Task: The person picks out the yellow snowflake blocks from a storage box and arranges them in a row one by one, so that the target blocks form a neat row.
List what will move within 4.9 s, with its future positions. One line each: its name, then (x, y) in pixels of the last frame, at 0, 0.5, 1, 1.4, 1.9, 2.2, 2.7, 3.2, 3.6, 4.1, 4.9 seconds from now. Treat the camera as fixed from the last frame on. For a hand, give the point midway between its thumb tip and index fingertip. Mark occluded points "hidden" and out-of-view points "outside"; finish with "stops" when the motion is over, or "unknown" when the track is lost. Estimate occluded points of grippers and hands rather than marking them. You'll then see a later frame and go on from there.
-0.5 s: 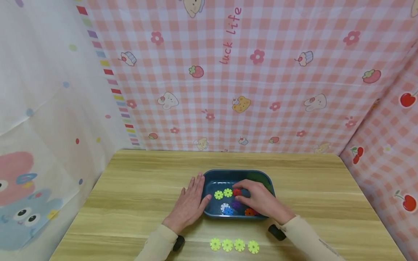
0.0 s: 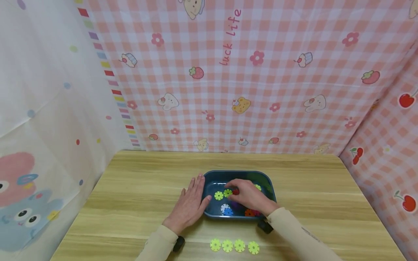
yellow snowflake block: (228, 193) (228, 193) (228, 193) (228, 193) (228, 193) (228, 194) (227, 189) (231, 180) (238, 176) (247, 185) (259, 210)
right hand: (224, 189) (223, 186) (222, 184) (223, 189) (224, 191) (224, 192) (224, 188) (227, 179) (233, 175) (242, 184) (255, 207)

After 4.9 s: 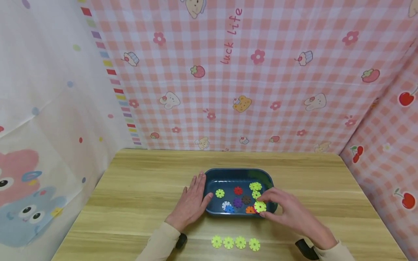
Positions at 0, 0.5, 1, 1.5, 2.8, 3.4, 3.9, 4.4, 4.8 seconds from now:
yellow snowflake block: (260, 207) (265, 221) (267, 237) (267, 243) stops
right hand: (255, 205) (259, 219) (260, 235) (260, 239) (255, 216) (235, 184) (221, 180) (217, 185) (217, 189)

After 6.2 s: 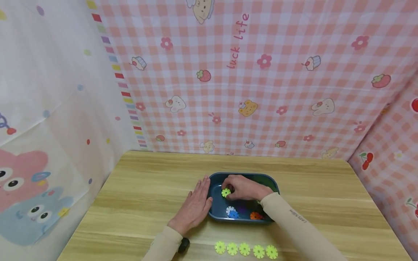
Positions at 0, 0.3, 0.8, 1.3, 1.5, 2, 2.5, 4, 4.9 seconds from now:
yellow snowflake block: (226, 192) (228, 188) (231, 183) (235, 187) (237, 189) (246, 196) (259, 204) (289, 233) (287, 250)
right hand: (222, 191) (224, 187) (227, 182) (231, 186) (233, 188) (242, 195) (254, 202) (282, 231) (280, 246)

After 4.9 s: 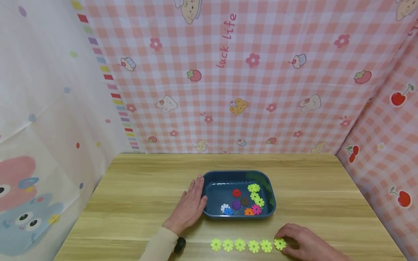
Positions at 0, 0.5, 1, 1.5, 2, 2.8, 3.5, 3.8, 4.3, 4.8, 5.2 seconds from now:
yellow snowflake block: (255, 188) (255, 188) (255, 188) (255, 188) (251, 189) (240, 193) (238, 194) stops
right hand: (273, 240) (273, 241) (270, 209) (248, 186) (240, 186) (237, 187) (234, 192) stops

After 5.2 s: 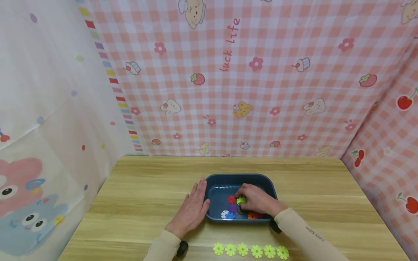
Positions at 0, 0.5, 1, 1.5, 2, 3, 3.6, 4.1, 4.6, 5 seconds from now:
yellow snowflake block: (241, 200) (242, 201) (239, 203) (241, 207) (238, 205) (238, 201) (239, 197) (241, 192) (247, 191) (256, 195)
right hand: (236, 198) (237, 199) (236, 201) (238, 203) (235, 202) (233, 199) (234, 195) (237, 191) (243, 190) (252, 194)

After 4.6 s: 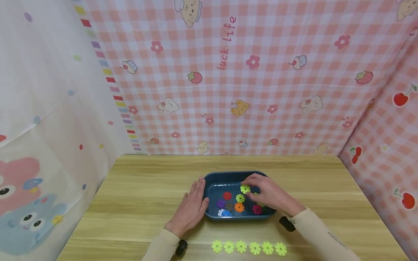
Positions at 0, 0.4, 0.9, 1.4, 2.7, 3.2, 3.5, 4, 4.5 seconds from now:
yellow snowflake block: (245, 188) (254, 193) (269, 207) (283, 221) (293, 246) stops
right hand: (241, 188) (250, 192) (264, 203) (277, 218) (285, 241) (286, 242) (288, 234) (280, 204) (260, 191)

